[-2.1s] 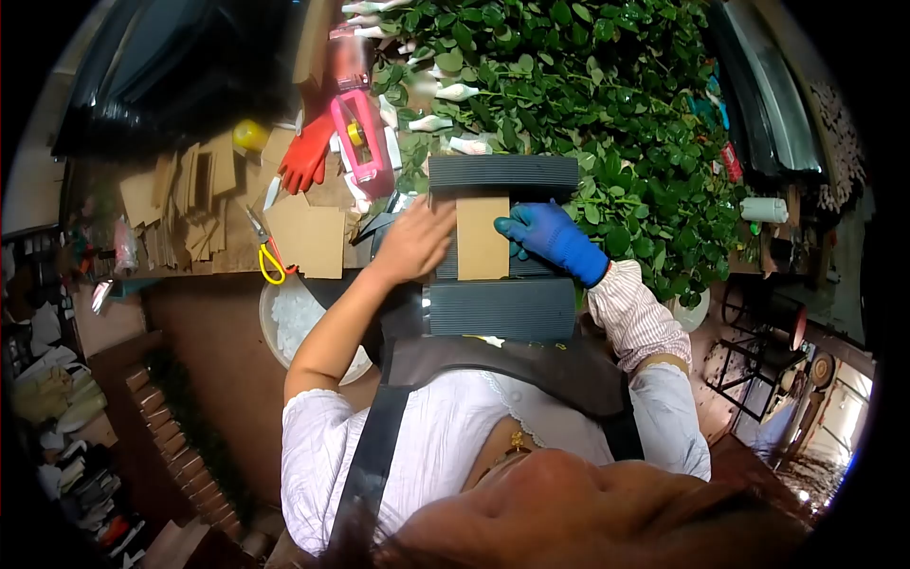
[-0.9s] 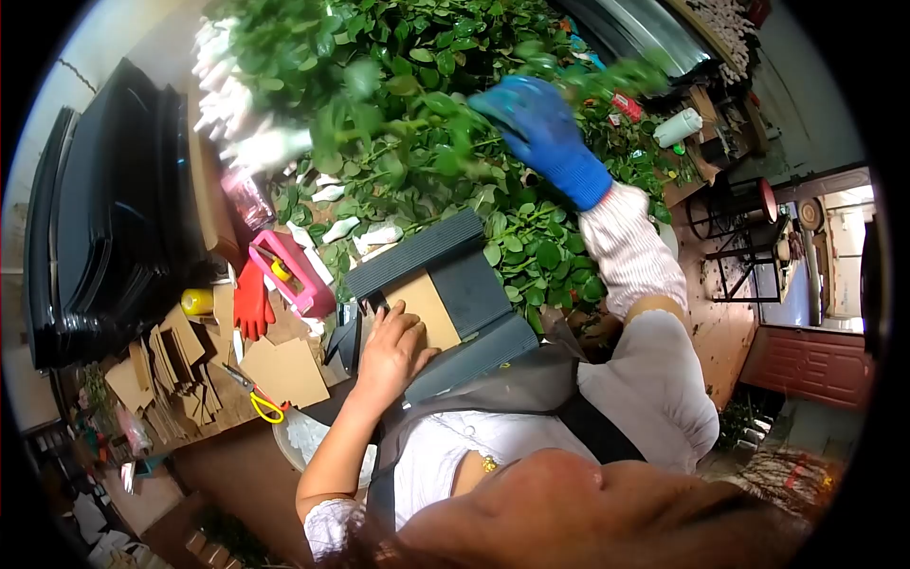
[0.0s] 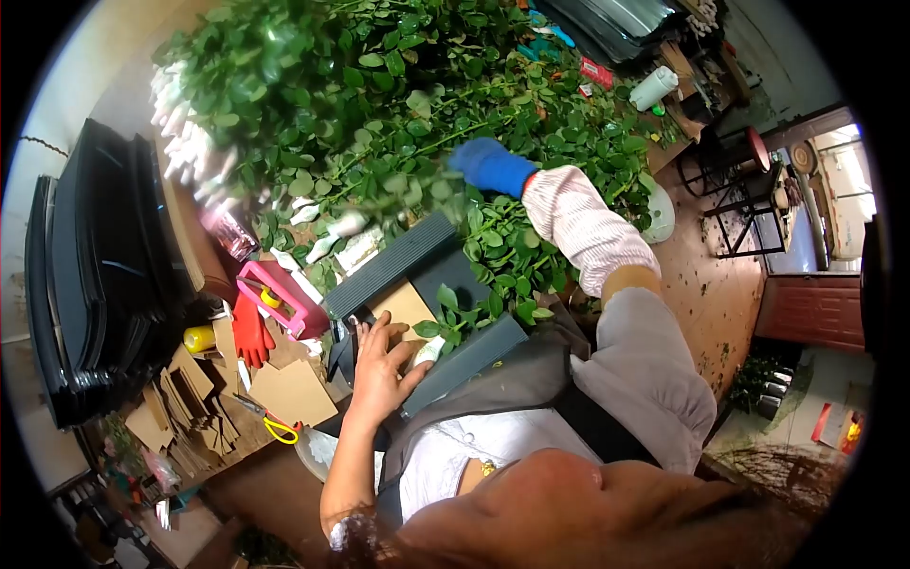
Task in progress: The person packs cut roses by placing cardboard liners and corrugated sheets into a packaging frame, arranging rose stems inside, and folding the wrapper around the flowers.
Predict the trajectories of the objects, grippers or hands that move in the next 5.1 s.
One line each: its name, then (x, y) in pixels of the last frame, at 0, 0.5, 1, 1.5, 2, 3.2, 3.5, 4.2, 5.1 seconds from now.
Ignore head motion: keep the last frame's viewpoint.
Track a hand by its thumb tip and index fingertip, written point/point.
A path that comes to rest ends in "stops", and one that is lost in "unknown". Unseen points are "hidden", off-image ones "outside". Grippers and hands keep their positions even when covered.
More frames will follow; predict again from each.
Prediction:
leafy rose stem: (448, 178) (421, 264) (525, 260) (476, 257) (476, 257) (476, 257) (476, 257) (476, 257) hidden
leafy rose stem: hidden hidden hidden hidden hidden (404, 132) (394, 89) (537, 226) (504, 266)
left hand: (426, 366)/(422, 343) (429, 365)/(426, 344) (427, 365)/(401, 320) (410, 356)/(412, 330) (400, 334)/(403, 308) (419, 349)/(412, 337) (418, 344)/(409, 339) (418, 345)/(375, 301) (416, 342)/(404, 313)
right hand: (463, 169)/(453, 165) (431, 217)/(392, 234) (537, 251)/(502, 253) outside outside (410, 119)/(399, 106) (424, 77)/(398, 68) (571, 202)/(549, 199) (465, 89)/(452, 71)

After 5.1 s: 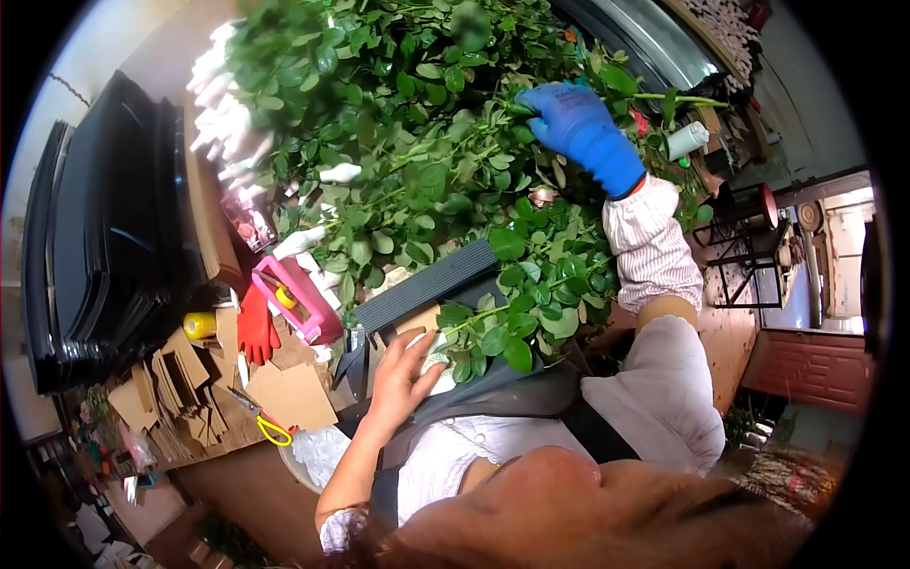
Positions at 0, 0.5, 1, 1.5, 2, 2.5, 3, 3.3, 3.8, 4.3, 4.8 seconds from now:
leafy rose stem: (491, 128) (453, 98) hidden hidden hidden hidden hidden hidden hidden hidden hidden
leafy rose stem: hidden hidden hidden (466, 186) (471, 125) (563, 256) (512, 284) (512, 284) hidden hidden hidden
leafy rose stem: hidden hidden hidden hidden hidden hidden (490, 192) (463, 190) (523, 273) (477, 308) (464, 298)
left hand: (439, 366)/(432, 335) (442, 369)/(433, 336) (441, 368)/(433, 335) (432, 352)/(429, 339) (433, 354)/(430, 345) (427, 348)/(400, 319) (430, 348)/(417, 320) (425, 333)/(417, 325) (423, 347)/(407, 327) (424, 344)/(408, 327) (391, 355)/(391, 355)
right hand: (529, 123)/(517, 102) (488, 62)/(484, 47) (465, 136)/(454, 124) (487, 192)/(475, 182) (518, 137)/(518, 120) (616, 246)/(597, 236) (592, 198)/(579, 166) (453, 193)/(440, 172) (578, 261)/(557, 246) (465, 347)/(444, 319) (450, 308)/(454, 291)

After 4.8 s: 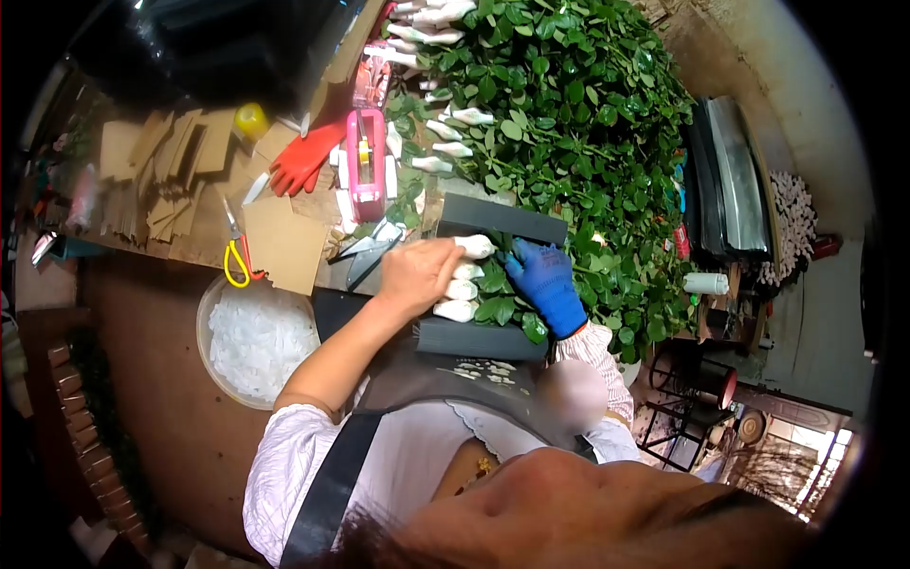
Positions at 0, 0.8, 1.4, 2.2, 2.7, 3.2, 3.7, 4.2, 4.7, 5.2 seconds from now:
leafy rose stem: (515, 316) (515, 316) (515, 316) (515, 316) (515, 316) (500, 315) (489, 314) (493, 313) (485, 315) (485, 315)
leafy rose stem: (533, 252) (527, 254) (526, 255) (523, 258) (522, 262) (516, 257) stops
white mesh bud sleeves: (473, 246) (399, 228) (431, 253) (400, 241) (440, 279) (407, 331) (322, 303) hidden hidden hidden
left hand: (460, 248)/(451, 251) (402, 227)/(389, 224) (449, 252)/(440, 257) (395, 244)/(388, 254) (428, 267)/(420, 280) (450, 309)/(433, 307) (322, 303)/(310, 315) (454, 314)/(441, 247) (463, 294)/(450, 248) (467, 286)/(460, 251)
right hand: (504, 257)/(513, 247) (504, 261)/(512, 251) (496, 262)/(504, 245) (488, 278)/(506, 240) (489, 294)/(508, 247) (487, 320)/(489, 307) (489, 311)/(496, 310) (486, 310)/(493, 302) (483, 290)/(495, 277) (480, 288)/(488, 275)

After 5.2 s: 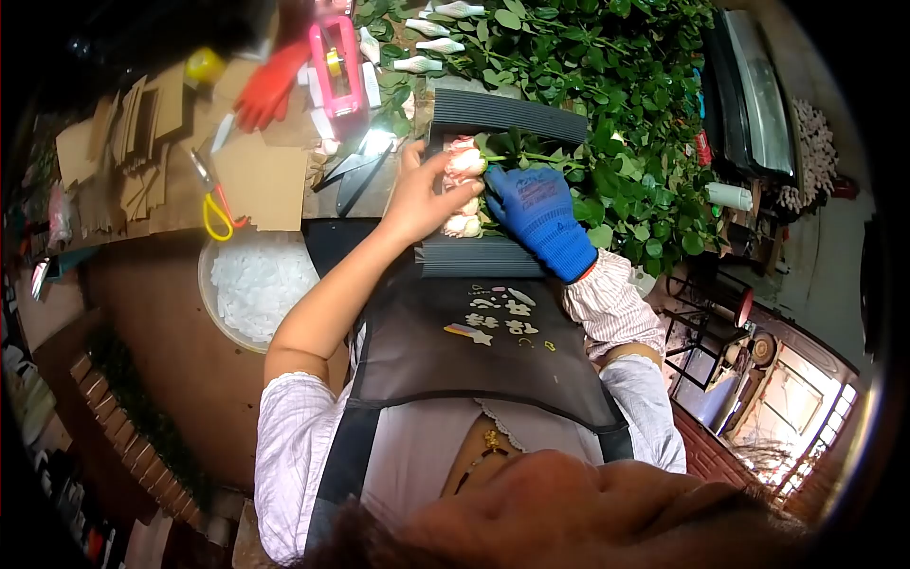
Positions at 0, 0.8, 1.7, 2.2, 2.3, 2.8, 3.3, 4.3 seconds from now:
black corrugated wrapper sheet: (500, 185) (500, 185) (500, 185) (500, 185) (500, 185) (500, 185) (500, 185) (524, 205)
brown cardboard liner: (263, 184) (263, 184) (263, 184) (263, 184) (263, 184) (242, 173) (485, 190) (492, 179)
leafy rose stem: (529, 158) (528, 144) (526, 161) (516, 148) (508, 150) (521, 155) hidden hidden
left hand: (474, 195)/(462, 156) (475, 177)/(461, 145) (474, 176)/(455, 158) (471, 175)/(446, 145) (445, 181)/(420, 150) (296, 183)/(263, 168) (459, 202)/(452, 174) (474, 197)/(476, 151)
right hand: (489, 197)/(498, 181) (488, 174)/(495, 161) (481, 156)/(484, 148) (484, 161)/(477, 141) (503, 171)/(493, 133) (530, 184)/(529, 148) (511, 185)/(510, 196) (550, 263)/(580, 209)

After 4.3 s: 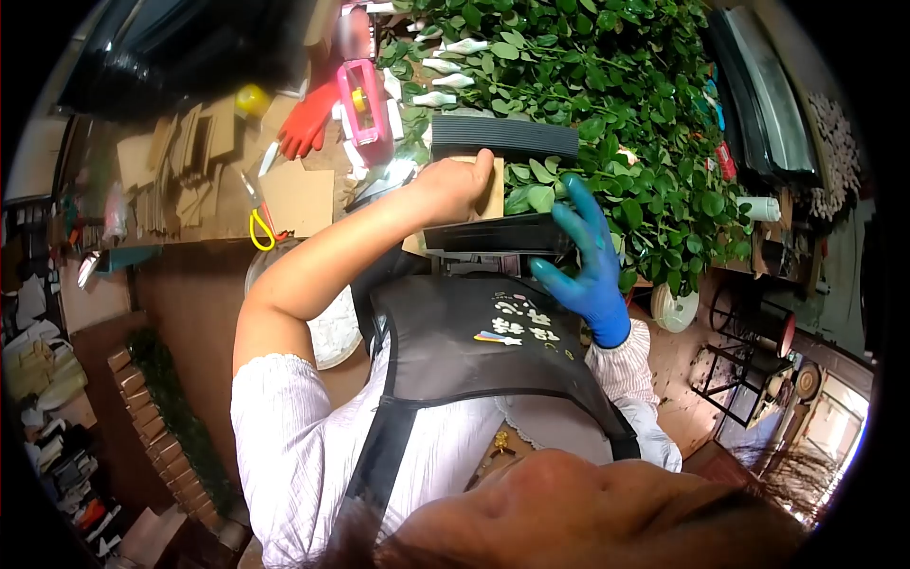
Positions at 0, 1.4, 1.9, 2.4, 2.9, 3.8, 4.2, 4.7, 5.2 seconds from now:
black corrugated wrapper sheet: (503, 206) (492, 198) (486, 197) (488, 195) (477, 198) (481, 195) (489, 197) (510, 197) (507, 200)
black stapler: (381, 185) (382, 175) (404, 201) (415, 208) (382, 215) (397, 167) (371, 177) (601, 205) (590, 235)
left hand: (477, 212)/(475, 169) (410, 205)/(401, 180) (397, 238)/(399, 196) (406, 241)/(405, 215) (384, 247)/(384, 238) (389, 163)/(391, 158) (372, 208)/(353, 182) (506, 226)/(529, 163) (514, 237)/(531, 188)
right hand: (534, 261)/(553, 205) (513, 222)/(490, 192) (513, 220)/(487, 191) (518, 221)/(486, 189) (517, 219)/(485, 190) (518, 219)/(483, 189) (496, 244)/(508, 186) (569, 237)/(592, 201) (574, 276)/(597, 234)

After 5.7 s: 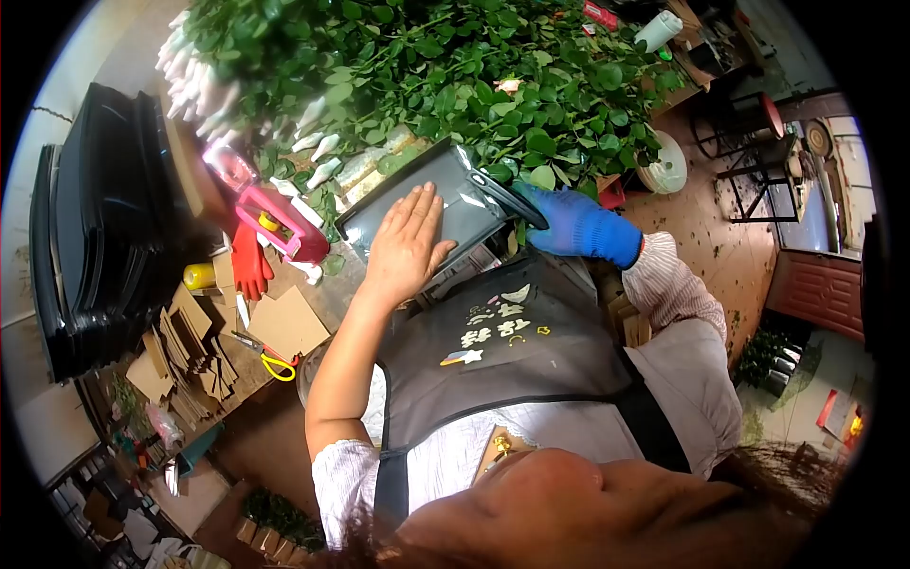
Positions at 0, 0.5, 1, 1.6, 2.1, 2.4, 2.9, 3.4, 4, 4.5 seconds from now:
black stapler: (508, 199) (513, 174) (343, 263) (331, 286) (331, 286) (331, 286) (331, 286) (331, 286) (331, 286) hidden
strip of clear tape: hidden hidden hidden hidden (298, 255) (349, 242) (340, 271) (330, 304) hidden hidden
left hand: (450, 241)/(436, 196) (453, 265)/(412, 212) (356, 279)/(317, 246) (287, 261)/(275, 264) (306, 257)/(313, 267) (354, 245)/(356, 262) (300, 248)/(296, 262) (330, 314)/(342, 309) (316, 250)/(322, 249) (451, 130)/(479, 91)
right hand: (531, 234)/(524, 187) (521, 218)/(521, 173) (511, 184)/(520, 182) (522, 195)/(516, 178) (526, 212)/(513, 198) (516, 205)/(502, 191) (483, 233)/(466, 217) (331, 310)/(316, 301) (364, 318)/(366, 311) (532, 220)/(519, 228)

